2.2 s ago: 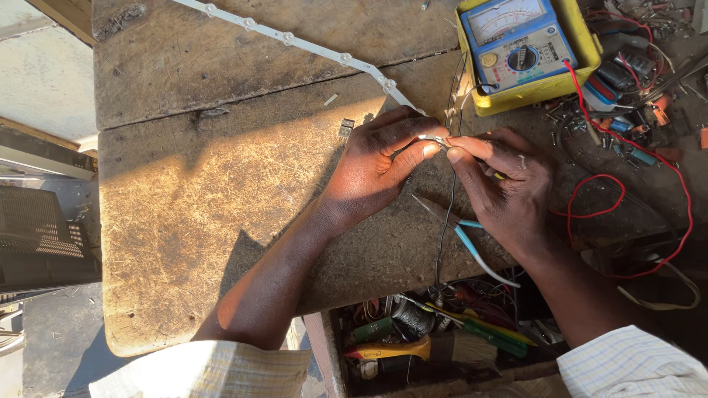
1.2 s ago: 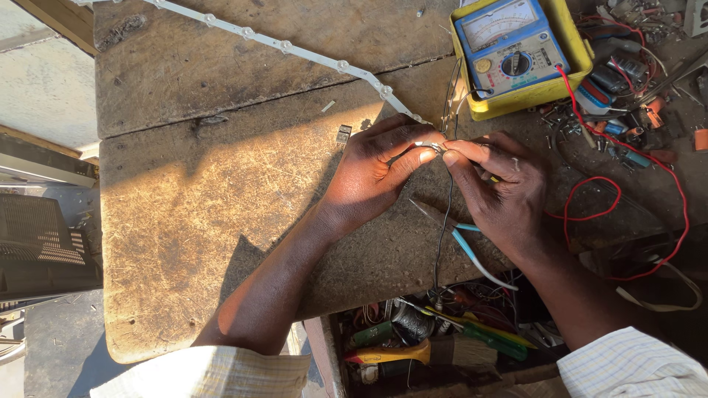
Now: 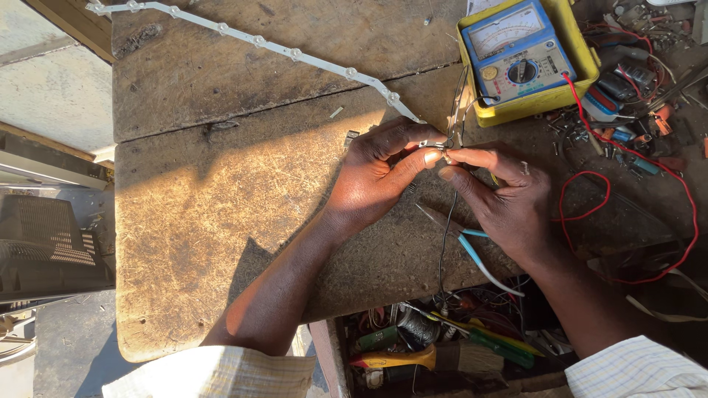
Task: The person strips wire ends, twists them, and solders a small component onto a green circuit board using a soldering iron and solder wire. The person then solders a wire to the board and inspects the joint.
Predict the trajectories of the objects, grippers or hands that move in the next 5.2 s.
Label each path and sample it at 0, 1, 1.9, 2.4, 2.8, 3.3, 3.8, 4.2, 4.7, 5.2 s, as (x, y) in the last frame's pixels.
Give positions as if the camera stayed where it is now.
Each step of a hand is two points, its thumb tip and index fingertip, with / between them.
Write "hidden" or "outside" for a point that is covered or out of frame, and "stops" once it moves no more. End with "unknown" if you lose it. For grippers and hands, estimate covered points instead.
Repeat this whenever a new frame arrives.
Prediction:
blue-handled needle-nose pliers: (458, 230) (458, 230) (458, 230) (458, 230) (458, 230) (458, 230) (453, 222) (501, 158) (502, 171) (472, 148)
small metal-tabbed component with thin wires: (433, 145) (435, 150) (436, 152) (436, 151) (436, 146) (430, 127) (430, 125) (433, 125) (424, 118) (420, 112)
black multimeter test lead: (448, 223) (458, 224) (458, 225) (458, 224) (452, 225) (433, 253) stops
left hand: (434, 157)/(438, 139) (440, 159)/(445, 143) (442, 162)/(447, 144) (442, 162)/(445, 145) (443, 155)/(445, 137) (421, 130)/(433, 108) (435, 136)/(440, 119) (437, 138)/(443, 117) (429, 131)/(433, 113) (423, 125)/(424, 103)
right hand: (445, 175)/(453, 153) (461, 159)/(464, 150) (464, 158)/(465, 148) (461, 160)/(462, 150) (463, 167)/(461, 150) (483, 137)/(486, 114) (443, 223)/(447, 203) (532, 134)/(527, 123) (517, 165)/(494, 126) (465, 160)/(473, 130)

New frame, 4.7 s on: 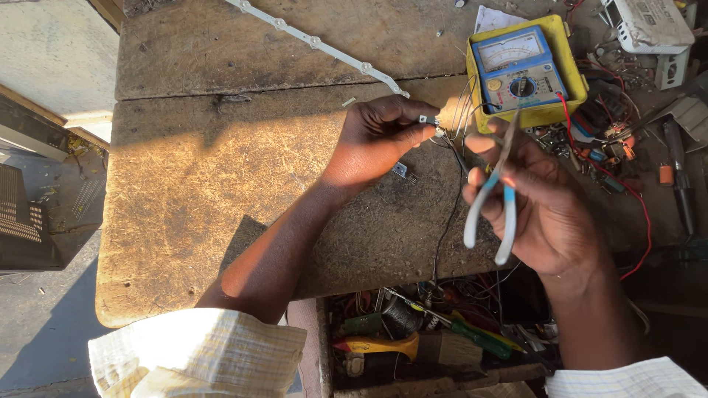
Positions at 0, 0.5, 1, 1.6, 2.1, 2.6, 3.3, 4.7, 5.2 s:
blue-handled needle-nose pliers: (500, 170) (474, 148) (460, 152) (466, 156) (464, 173) (463, 173) (479, 155) (450, 169) (454, 176)
small metal-tabbed component with thin wires: (428, 119) (426, 113) (430, 115) (443, 118) (440, 131) (439, 125) (434, 122) (436, 126) (437, 129)
left hand: (431, 132)/(437, 116) (426, 125)/(430, 105) (429, 131)/(431, 110) (433, 129)/(446, 114) (426, 140)/(438, 131) (424, 132)/(434, 122) (426, 132)/(433, 119) (424, 130)/(434, 120) (425, 134)/(432, 128)
right hand: (511, 168)/(492, 133) (462, 161)/(473, 135) (454, 170)/(468, 132) (455, 168)/(463, 144) (452, 190)/(437, 184) (452, 191)/(458, 170) (466, 189)/(467, 149) (450, 194)/(425, 180) (443, 194)/(432, 180)

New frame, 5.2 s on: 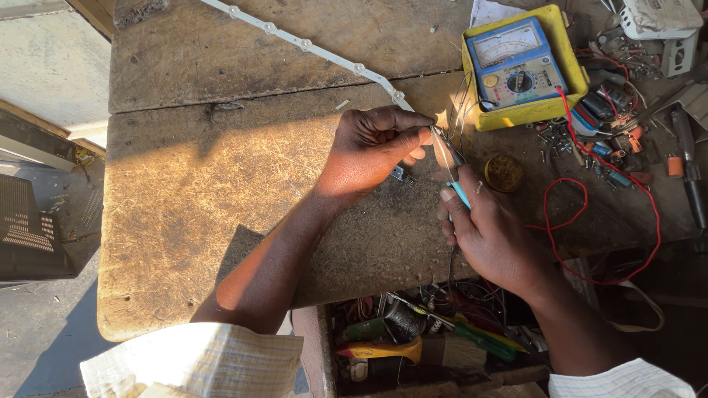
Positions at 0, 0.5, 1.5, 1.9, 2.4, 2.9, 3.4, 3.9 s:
blue-handled needle-nose pliers: (452, 177) (471, 161) (437, 199) (412, 213) (397, 215) (389, 215) stops
small metal-tabbed component with thin wires: (433, 129) (430, 123) (368, 134) stops
left hand: (422, 134)/(430, 127) (420, 130)/(431, 112) (373, 176)/(366, 145) (374, 173)/(367, 146) (362, 172)/(360, 170) (351, 181)/(350, 177) (354, 182)/(351, 178) (359, 182)/(355, 173)
right hand: (442, 194)/(432, 180) (465, 188)/(446, 161) (451, 238)/(438, 188) (412, 248)/(410, 204) (393, 254)/(406, 201) (382, 256)/(400, 206) (388, 258)/(398, 210) (390, 256)/(399, 211)

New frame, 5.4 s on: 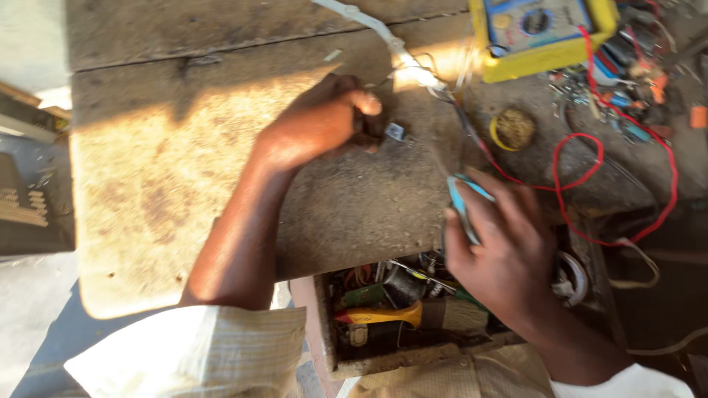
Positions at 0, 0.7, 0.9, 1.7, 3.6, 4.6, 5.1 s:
blue-handled needle-nose pliers: (454, 180) (431, 164) stops
blue analog multimeter in yellow case: (537, 24) (537, 24) (537, 24) (537, 24) outside outside outside
left hand: (382, 104)/(377, 137) (404, 179)/(400, 167) (404, 191)/(410, 169) (417, 148)/(429, 124) (407, 144)/(415, 117) (406, 146)/(406, 134) (408, 147)/(407, 135)
right hand: (455, 211)/(461, 181) (407, 207)/(416, 160) (409, 202)/(413, 172) (550, 83)/(562, 49) outside (590, 105)/(595, 84) (574, 60)/(544, 54)

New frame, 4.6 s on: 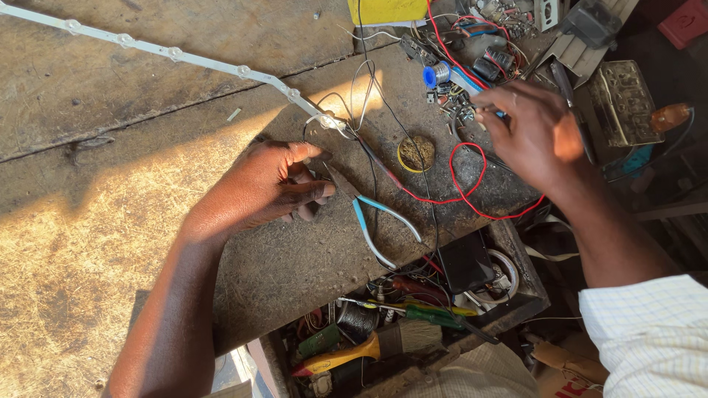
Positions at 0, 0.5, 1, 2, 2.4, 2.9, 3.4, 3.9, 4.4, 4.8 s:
blue spool of solder wire: (437, 75) (435, 75) (441, 54) (403, 95) stops
small blue capacitor: hidden hidden hidden (495, 112) (503, 109) (497, 169) (430, 121) (423, 120) (417, 119) (411, 118)
teal cylindrical capacitor: (518, 135) (518, 135) (518, 135) (518, 135) (518, 135) (518, 135) (518, 135) (511, 137) (513, 147) (529, 153)
left hand: (329, 184)/(327, 171) (330, 185)/(328, 173) (324, 175)/(325, 175) (311, 157)/(298, 123) (293, 127)/(279, 102) (438, 178)/(444, 142) (406, 115)/(415, 112) (407, 121)/(415, 120) (413, 127)/(424, 126) (394, 113)/(408, 105)
right hand: (480, 117)/(479, 99) (459, 80)/(433, 80) (444, 63)/(446, 53) (496, 122)/(503, 109) (498, 119)/(506, 109) (484, 175)/(486, 153) (550, 126)/(551, 113) (508, 150)/(513, 133) (509, 162)/(521, 139) (537, 151)/(530, 142)

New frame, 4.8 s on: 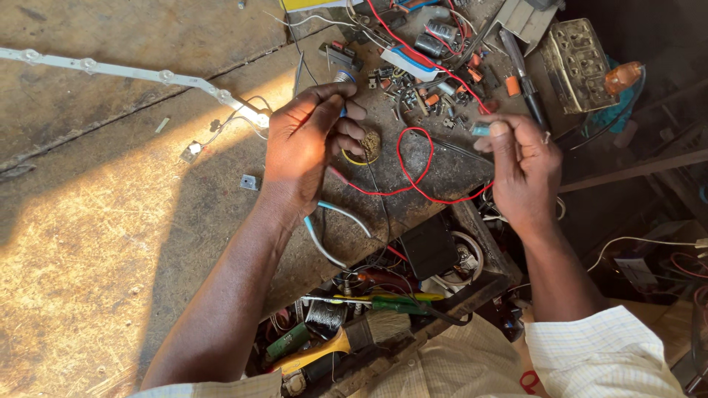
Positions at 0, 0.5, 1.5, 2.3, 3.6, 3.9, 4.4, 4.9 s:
teal cylindrical capacitor: (481, 130) (372, 120) hidden (267, 47) (329, 103) (328, 105) (328, 107) (309, 82)
black multimeter test lead: (382, 199) (382, 199) (388, 206) (331, 170) (336, 202) stops
left hand: (337, 103)/(353, 92) (366, 107)/(374, 98) (251, 64)/(256, 77) (282, 54)/(281, 31) (340, 124)/(342, 88) (340, 128)/(341, 95) (337, 125)/(339, 98) (318, 90)/(320, 77)
right hand: (492, 126)/(485, 117) (371, 131)/(381, 111) (405, 241)/(399, 223) (327, 137)/(335, 124) (355, 123)/(356, 108) (351, 125)/(353, 110) (350, 124)/(351, 110) (368, 116)/(375, 98)

